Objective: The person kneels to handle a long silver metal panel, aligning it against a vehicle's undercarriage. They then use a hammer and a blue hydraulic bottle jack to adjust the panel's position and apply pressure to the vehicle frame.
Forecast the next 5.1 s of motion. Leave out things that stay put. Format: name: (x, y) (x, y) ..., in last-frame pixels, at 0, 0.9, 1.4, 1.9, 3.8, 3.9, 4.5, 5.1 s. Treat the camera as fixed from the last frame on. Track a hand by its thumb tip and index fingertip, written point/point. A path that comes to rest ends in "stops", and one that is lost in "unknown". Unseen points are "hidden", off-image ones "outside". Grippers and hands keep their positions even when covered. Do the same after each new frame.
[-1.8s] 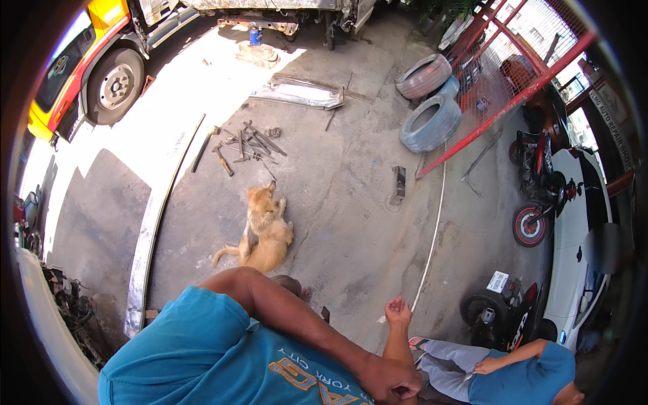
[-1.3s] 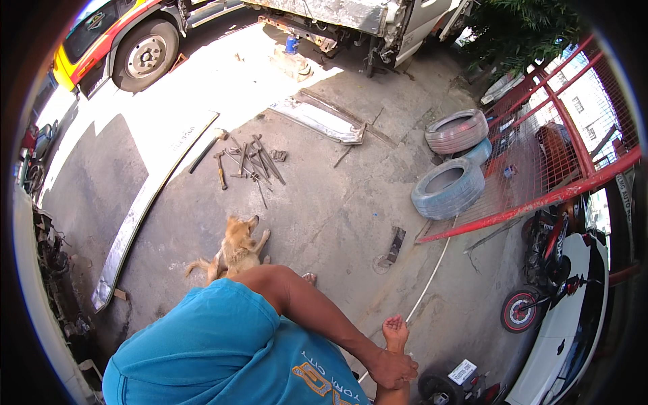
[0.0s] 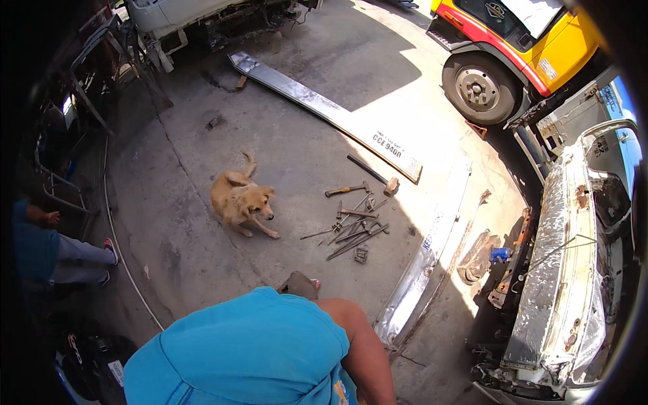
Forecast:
left hand: outside (503, 354)/(496, 349) (385, 323)/(386, 314) (192, 273)/(204, 258) (150, 93)/(146, 100) (151, 89)/(147, 97) (168, 58)/(162, 65) (190, 49)/(187, 53)
right hand: (356, 340)/(358, 340) (370, 272)/(372, 267) (297, 275)/(300, 269) (209, 238)/(213, 236) (181, 105)/(182, 108) (182, 104)/(183, 106) (187, 78)/(187, 83) (187, 72)/(189, 77)

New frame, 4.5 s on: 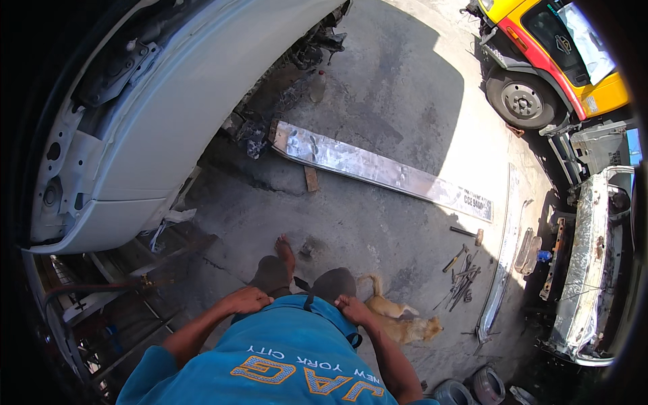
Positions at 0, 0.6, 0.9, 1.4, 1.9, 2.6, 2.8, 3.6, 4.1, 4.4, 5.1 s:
long silver metal panel: (383, 171) (383, 171) (383, 171) (383, 171) (383, 171) (383, 171) (383, 171) (383, 171) (347, 155) (339, 150) (348, 154)
short wooden plank: (311, 178) (311, 178) (311, 178) (311, 178) (311, 178) (311, 178) (311, 178) (306, 173) (304, 174) (302, 176) (282, 199)
left hand: (273, 301)/(264, 309) (307, 266)/(296, 266) (325, 262)/(314, 258) (332, 296)/(311, 282) (338, 255)/(309, 260) (314, 249)/(306, 250) (317, 266)/(309, 276) (300, 184)/(292, 184) (284, 150)/(279, 154) (286, 145)/(280, 151) (287, 146)/(281, 149)
right hand: (338, 304)/(340, 307) (318, 288)/(317, 286) (319, 295)/(317, 290) (340, 302)/(334, 309) (358, 262)/(361, 270) (378, 241)/(376, 241) (389, 257)/(383, 259) (302, 186)/(317, 173) (304, 187)/(320, 171) (305, 185)/(317, 173) (308, 218)/(310, 204)

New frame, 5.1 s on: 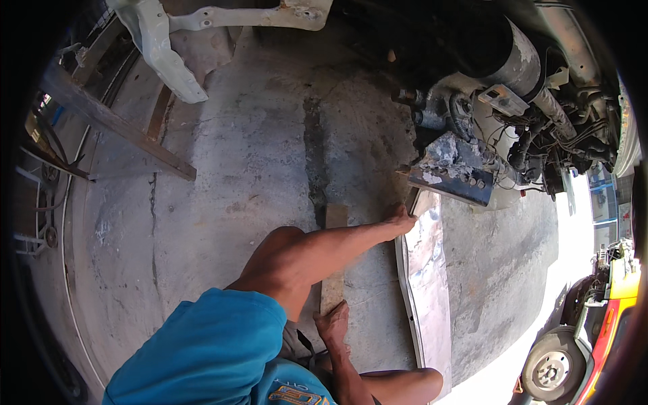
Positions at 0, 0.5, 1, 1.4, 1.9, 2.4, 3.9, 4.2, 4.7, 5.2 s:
long silver metal panel: (428, 294) (434, 307) (415, 298) (402, 300) (409, 303) (409, 300) (416, 292) (417, 289) (414, 279) (405, 265)
short wooden plank: (333, 273) (314, 280) stops
left hand: (421, 216)/(401, 206) (417, 214)/(395, 224) (420, 220)/(400, 226) (421, 217)/(404, 215) (357, 215)/(355, 210) (353, 244)/(345, 231) (370, 235)/(357, 251) (362, 222)/(352, 236) (354, 205)/(344, 210) (366, 213)/(352, 203)
right hand: (317, 314)/(340, 304) (394, 313)/(425, 292) (405, 322)/(419, 296) (420, 333)/(425, 311) (425, 295)/(427, 286) (427, 273)/(430, 281) (441, 268)/(442, 278) (438, 261)/(442, 272) (432, 239)/(438, 254) (424, 250)/(431, 255)

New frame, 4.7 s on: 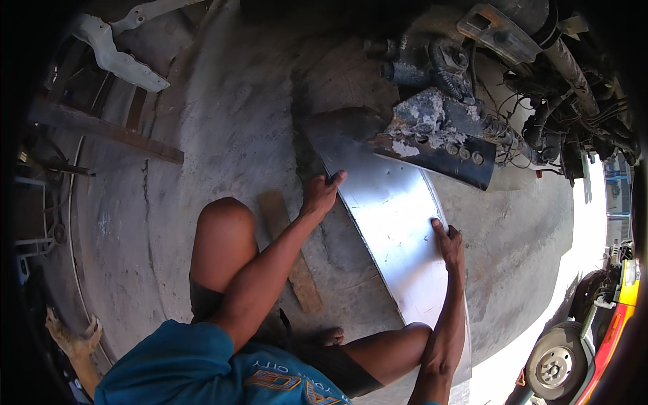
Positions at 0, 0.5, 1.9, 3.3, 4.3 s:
long silver metal panel: (410, 263) (400, 247) (399, 234) (415, 282) (406, 252)
left hand: (343, 179)/(334, 185) (356, 188)/(342, 177) (347, 181)/(333, 167) (324, 157)/(320, 160) (378, 269)/(380, 236)
right hand: (431, 220)/(439, 235) (422, 231)/(431, 236) (418, 216)/(427, 216) (395, 206)/(419, 203) (412, 218)/(435, 217)

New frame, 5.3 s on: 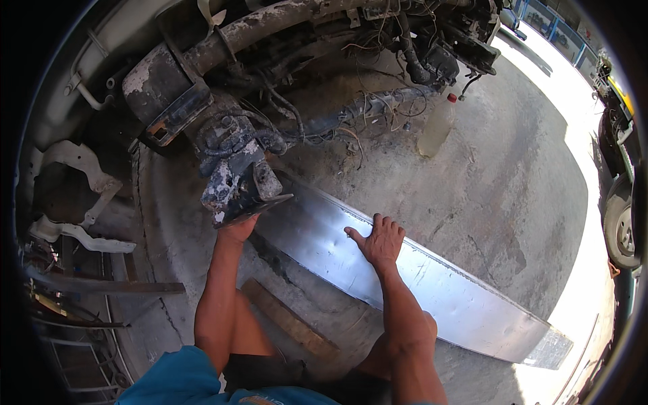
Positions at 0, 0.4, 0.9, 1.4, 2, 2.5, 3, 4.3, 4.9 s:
long silver metal panel: (400, 271) (400, 278) (400, 276) (375, 260) (365, 251) (373, 259) (368, 261) (387, 273) (391, 276)
left hand: (245, 199)/(251, 184) (245, 192)/(239, 170) (261, 207)/(259, 215) (310, 228)/(302, 233) (307, 227)/(295, 227) (308, 229)/(300, 231) (301, 229)/(292, 230) (294, 232)/(284, 238) (298, 234)/(286, 245)
right hand: (349, 231)/(378, 223) (349, 230)/(377, 223) (353, 230)/(382, 221) (366, 229)/(396, 218) (370, 232)/(395, 218) (366, 233)/(391, 216) (363, 235)/(391, 218) (359, 235)/(387, 220) (359, 239)/(387, 222)

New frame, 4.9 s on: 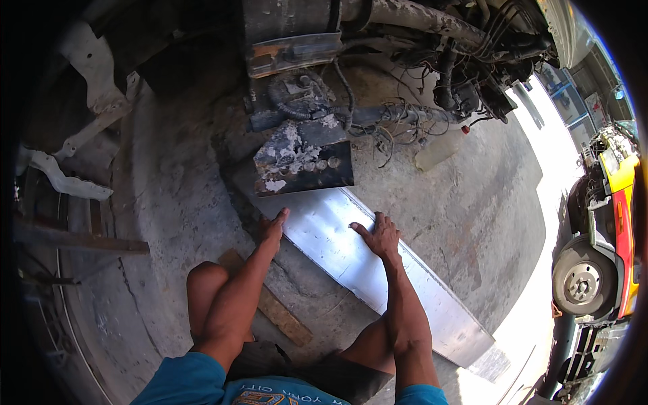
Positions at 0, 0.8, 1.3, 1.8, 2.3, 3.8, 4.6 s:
long silver metal panel: (373, 267) (370, 264) (370, 266) (370, 266) (370, 267) (348, 243) (364, 240)
left hand: (287, 210)/(267, 217) (287, 207)/(265, 214) (287, 206)/(265, 214) (286, 206)/(262, 214) (285, 206)/(263, 214) (287, 207)/(277, 202) (310, 205)/(300, 206)
right hand: (352, 227)/(377, 216) (352, 224)/(376, 214) (353, 224)/(378, 215) (352, 223)/(376, 214) (352, 223)/(376, 215) (353, 221)/(376, 210) (393, 233)/(412, 234)

